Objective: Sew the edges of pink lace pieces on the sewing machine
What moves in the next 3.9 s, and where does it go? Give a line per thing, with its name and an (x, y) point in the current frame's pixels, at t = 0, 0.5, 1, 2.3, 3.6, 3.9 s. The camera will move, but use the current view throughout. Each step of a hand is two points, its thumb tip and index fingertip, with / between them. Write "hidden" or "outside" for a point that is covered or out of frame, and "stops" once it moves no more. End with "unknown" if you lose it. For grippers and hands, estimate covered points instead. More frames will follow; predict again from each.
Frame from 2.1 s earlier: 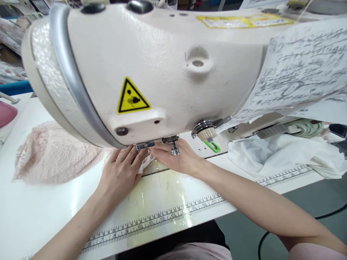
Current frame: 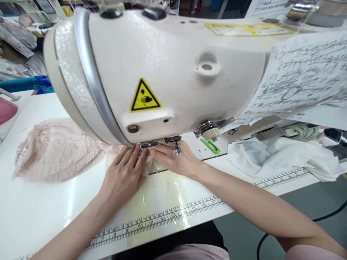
left hand: (145, 165)/(147, 150) (142, 164)/(147, 149) (140, 164)/(147, 156) (142, 174)/(146, 164) (137, 170)/(148, 150) (140, 170)/(148, 150)
right hand: (158, 148)/(157, 154) (159, 146)/(154, 150) (163, 146)/(156, 152) (151, 175)/(148, 178) (146, 176)/(146, 177) (148, 173)/(147, 174)

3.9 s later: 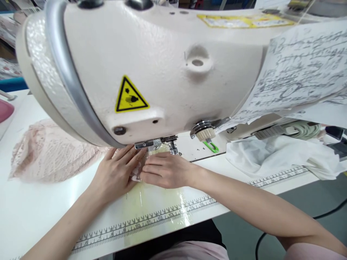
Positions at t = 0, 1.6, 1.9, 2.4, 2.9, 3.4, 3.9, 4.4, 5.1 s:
left hand: (137, 170)/(145, 150) (140, 167)/(148, 160) (137, 165)/(142, 161) (135, 161)/(138, 158) (136, 161)/(139, 153) (138, 162)/(144, 150) (138, 162)/(144, 148) (138, 161)/(143, 150) (139, 160)/(143, 146)
right hand: (145, 173)/(144, 174) (155, 151)/(153, 159) (152, 159)/(150, 164) (153, 154)/(150, 160) (157, 149)/(151, 154) (157, 147)/(149, 151) (153, 147)/(145, 145) unknown

